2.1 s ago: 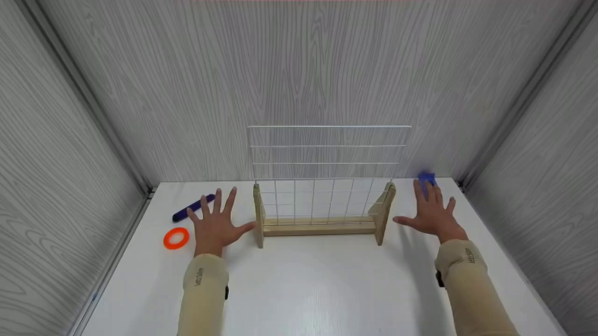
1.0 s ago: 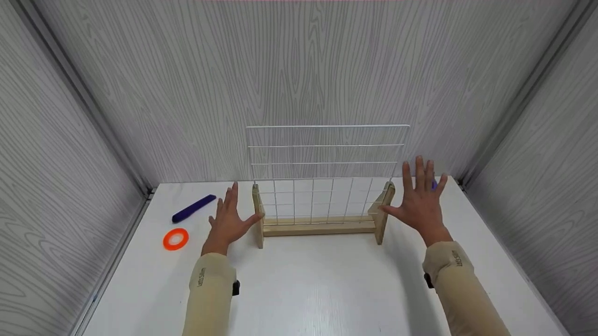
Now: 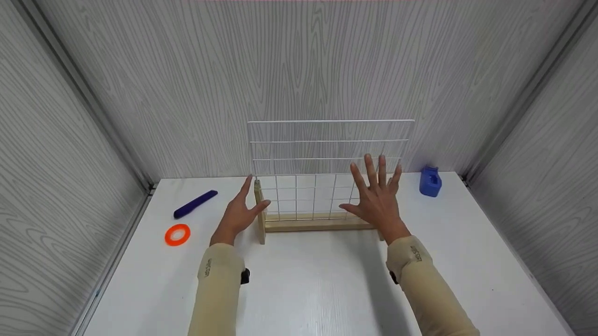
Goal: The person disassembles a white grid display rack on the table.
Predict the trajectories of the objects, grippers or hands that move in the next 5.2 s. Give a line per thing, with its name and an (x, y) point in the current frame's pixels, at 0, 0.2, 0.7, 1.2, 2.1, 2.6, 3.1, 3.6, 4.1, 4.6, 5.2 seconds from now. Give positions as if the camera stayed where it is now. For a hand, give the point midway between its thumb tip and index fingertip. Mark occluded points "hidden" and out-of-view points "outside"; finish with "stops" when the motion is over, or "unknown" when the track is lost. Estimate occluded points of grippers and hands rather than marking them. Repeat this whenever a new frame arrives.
white wire grid panel: (326, 173) (326, 173) (326, 173) (326, 173) (327, 173) (327, 174) (326, 173) (327, 172) (328, 165) (330, 158) (334, 142)
right hand: (341, 182) (334, 182) (315, 180) (308, 176) (306, 168) stops

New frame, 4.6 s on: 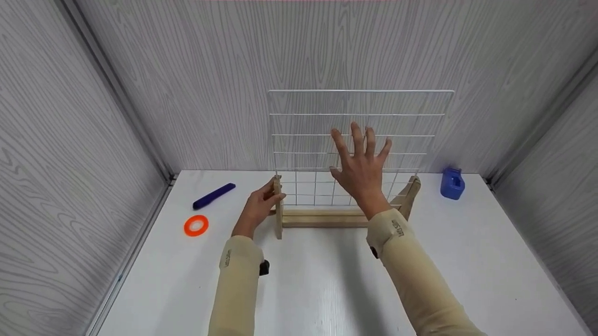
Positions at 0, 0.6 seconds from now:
white wire grid panel: (351, 152) (357, 136)
right hand: (329, 145) (331, 129)

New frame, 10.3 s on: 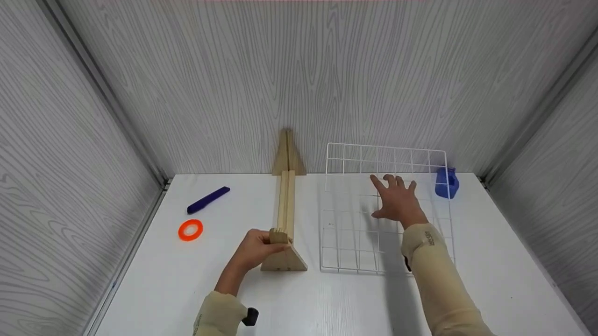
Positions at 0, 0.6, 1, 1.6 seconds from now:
white wire grid panel: (387, 207) (380, 216) (379, 223) (376, 235)
right hand: (367, 191) (360, 201) (359, 209) (356, 217)

